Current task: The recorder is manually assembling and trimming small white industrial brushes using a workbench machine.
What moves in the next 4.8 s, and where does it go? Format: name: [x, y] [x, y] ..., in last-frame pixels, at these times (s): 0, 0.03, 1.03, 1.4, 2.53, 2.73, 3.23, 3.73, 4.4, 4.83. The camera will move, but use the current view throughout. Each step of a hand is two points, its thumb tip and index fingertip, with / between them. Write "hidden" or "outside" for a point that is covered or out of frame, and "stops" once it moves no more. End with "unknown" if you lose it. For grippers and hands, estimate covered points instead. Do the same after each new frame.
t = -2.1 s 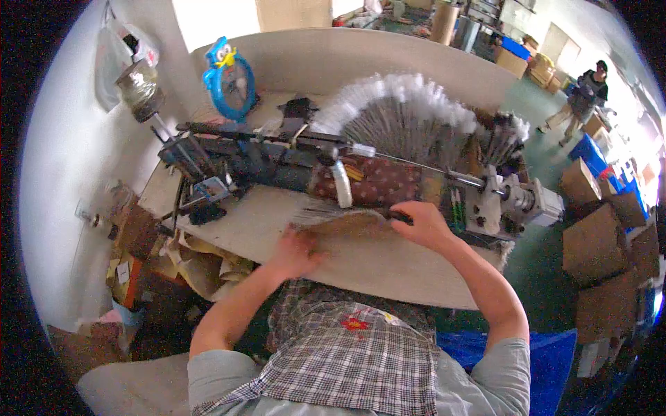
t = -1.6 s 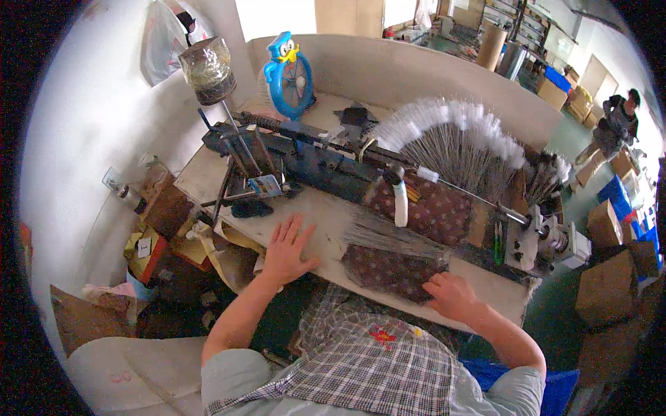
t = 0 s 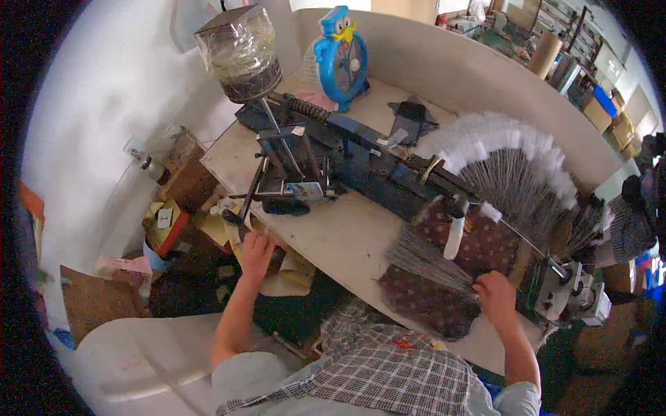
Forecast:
white-wrapped clamp lever: [455, 236] [455, 236] [455, 236] [455, 236] [455, 236] [452, 231] [447, 212] [439, 186] stops
white-tipped wire brush: [510, 229] [510, 229] [510, 229] [510, 229] [510, 229] [510, 229] [510, 229] [498, 230] [519, 156] hidden
long steel ruler: hidden hidden [515, 297] [521, 321] [534, 323] hidden hidden hidden hidden hidden
left hand: [273, 240]/[269, 238] [267, 242]/[263, 241] [288, 232]/[280, 216] [363, 225]/[366, 219] [422, 234]/[420, 215] [430, 237]/[428, 219] [450, 173]/[456, 182] [526, 253]/[537, 238] [508, 206]/[513, 199] [474, 264]/[489, 260]
right hand: [474, 289]/[480, 283] [475, 289]/[480, 283] [494, 311]/[501, 297] [502, 333]/[509, 319] [536, 347]/[540, 345] [563, 362]/[565, 359] [479, 297]/[480, 290] [468, 301]/[467, 299] [486, 299]/[487, 287] [551, 243]/[550, 234]

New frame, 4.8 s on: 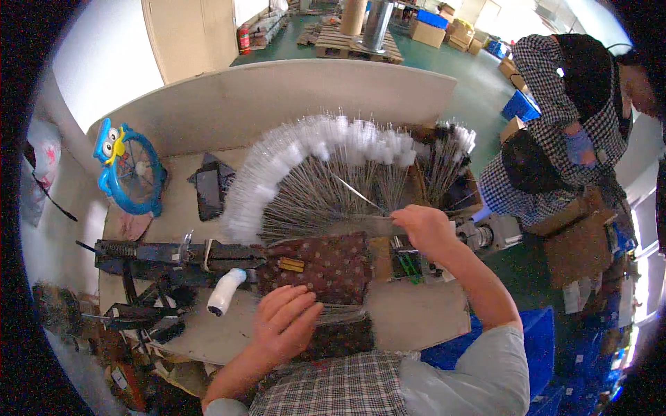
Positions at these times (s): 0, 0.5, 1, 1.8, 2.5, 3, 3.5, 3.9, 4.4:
white-wrapped clamp lever: [226, 290] [226, 290] [256, 293] [268, 284] [269, 290] [269, 290] [269, 290] [269, 290] hidden
white-tipped wire brush: [359, 198] [295, 265] [242, 267] [312, 266] [286, 263] stops
small yellow comb tool: [291, 265] [291, 265] hidden hidden hidden [298, 267] [311, 268] [321, 251] [294, 247]
left hand: [311, 319]/[319, 311] [307, 311]/[307, 300] [241, 277]/[266, 277] [290, 290]/[275, 283] [172, 348]/[173, 347] [189, 311]/[201, 310] [190, 311]/[195, 312] [299, 268]/[310, 267] [281, 263]/[287, 264]
right hand: [402, 226]/[396, 217] [340, 262]/[339, 257] [277, 262]/[278, 256] [297, 266]/[289, 255] [306, 268]/[297, 257] [315, 270]/[302, 262] [327, 266]/[312, 258] [334, 253]/[332, 242] [308, 249]/[307, 241]

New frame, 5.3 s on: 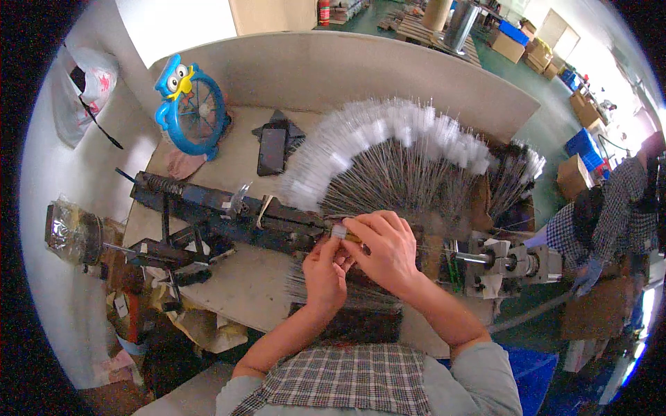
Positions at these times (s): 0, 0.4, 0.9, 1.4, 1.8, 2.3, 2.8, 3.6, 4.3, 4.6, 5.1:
white-wrapped clamp lever: [323, 259] [323, 259] [323, 259] [323, 259] [323, 259] [323, 259] [323, 259] [323, 259] [323, 259] [323, 259] [336, 267]
long steel ruler: hidden hidden hidden [492, 321] [492, 321] [492, 321] [492, 321] [486, 318] [457, 302] stops
left hand: [333, 237]/[344, 238] [337, 237]/[340, 239] [330, 238]/[338, 237] [325, 237]/[338, 233] [333, 240]/[338, 235] [333, 239]/[340, 235] [340, 240]/[344, 233] [303, 265]/[304, 251] [146, 279]/[162, 250] [293, 119]/[307, 116] [328, 255]/[332, 253]
right hand: [350, 240]/[352, 221] [362, 244]/[360, 230] [351, 244]/[350, 225] [346, 244]/[342, 228] [356, 247]/[355, 230] [353, 248]/[349, 232] [366, 245]/[370, 226] [410, 316]/[407, 300] [394, 309]/[393, 290] [377, 298]/[377, 281] [351, 299]/[352, 287]

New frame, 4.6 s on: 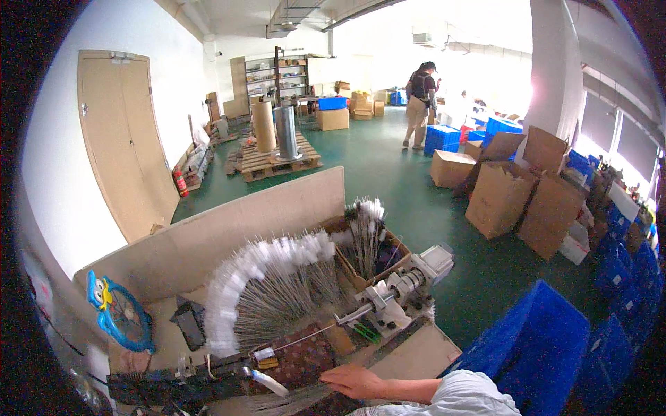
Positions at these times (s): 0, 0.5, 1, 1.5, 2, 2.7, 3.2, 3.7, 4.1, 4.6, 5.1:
white-wrapped clamp lever: [270, 383] [276, 379] [221, 380] [221, 380] [221, 380] [221, 380] [221, 380] [221, 380] [221, 380] [221, 380] [261, 380]
white-tipped wire brush: [291, 343] [291, 343] [291, 343] [329, 324] [328, 322] [277, 273] hidden hidden hidden hidden hidden
white-tipped wire brush: hidden hidden hidden hidden hidden hidden hidden [296, 333] [287, 305] [236, 354] [231, 355]
left hand: [170, 301]/[180, 295] [267, 376]/[269, 373] [245, 396]/[259, 392] [347, 332]/[342, 309] [328, 333]/[323, 324] [305, 310]/[303, 308] [303, 358]/[305, 348] [281, 387]/[280, 377] [261, 391]/[260, 388] [268, 393]/[266, 387] [273, 378]/[275, 386]
right hand: [333, 385]/[323, 375] [318, 399]/[313, 390] [324, 393]/[319, 386] [321, 389]/[314, 383] [320, 390]/[316, 387] [330, 380]/[325, 377] [323, 371]/[317, 366] [340, 309]/[339, 305] [329, 323]/[325, 320] [267, 359]/[265, 354] [256, 362]/[257, 358]

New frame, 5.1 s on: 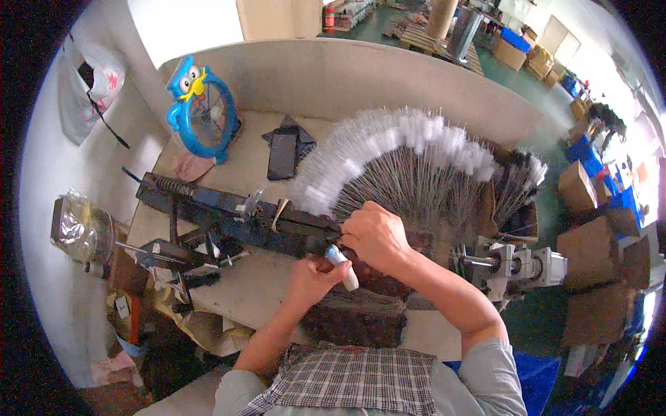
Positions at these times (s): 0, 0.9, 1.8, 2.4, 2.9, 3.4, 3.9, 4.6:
white-tipped wire brush: [339, 231] [363, 238] stops
small yellow comb tool: [354, 251] [363, 261] [394, 249] [367, 229] hidden hidden hidden hidden
left hand: [345, 264]/[336, 270] [234, 265]/[245, 266] [372, 248]/[378, 250] [347, 242]/[355, 245] [331, 234]/[355, 237] [344, 244]/[346, 242] [350, 240]/[351, 239] [352, 245]/[354, 240]
right hand: [345, 240]/[349, 237] [364, 267]/[368, 258] [408, 252]/[408, 242] [380, 230]/[382, 221] [361, 240]/[364, 227] [364, 250]/[360, 235] [367, 249]/[363, 234] [372, 252]/[370, 237]

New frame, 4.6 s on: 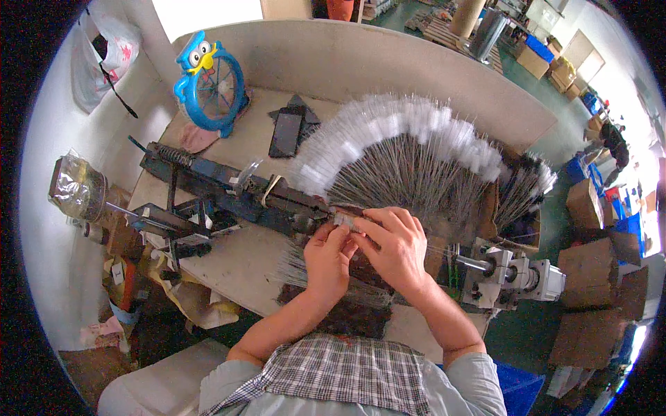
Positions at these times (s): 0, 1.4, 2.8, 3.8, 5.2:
white-wrapped clamp lever: hidden [317, 251] [281, 236] [269, 231] [315, 243]
thin metal wire stem: hidden hidden hidden [365, 236] [403, 242]
left hand: [342, 228]/[345, 224] [298, 259]/[305, 251] [268, 243]/[296, 262] [348, 264]/[355, 253] [329, 253]/[313, 241]
right hand: [362, 238]/[361, 221] [380, 290]/[382, 286] [435, 294]/[432, 284] [395, 246]/[397, 238] [351, 240]/[345, 226]

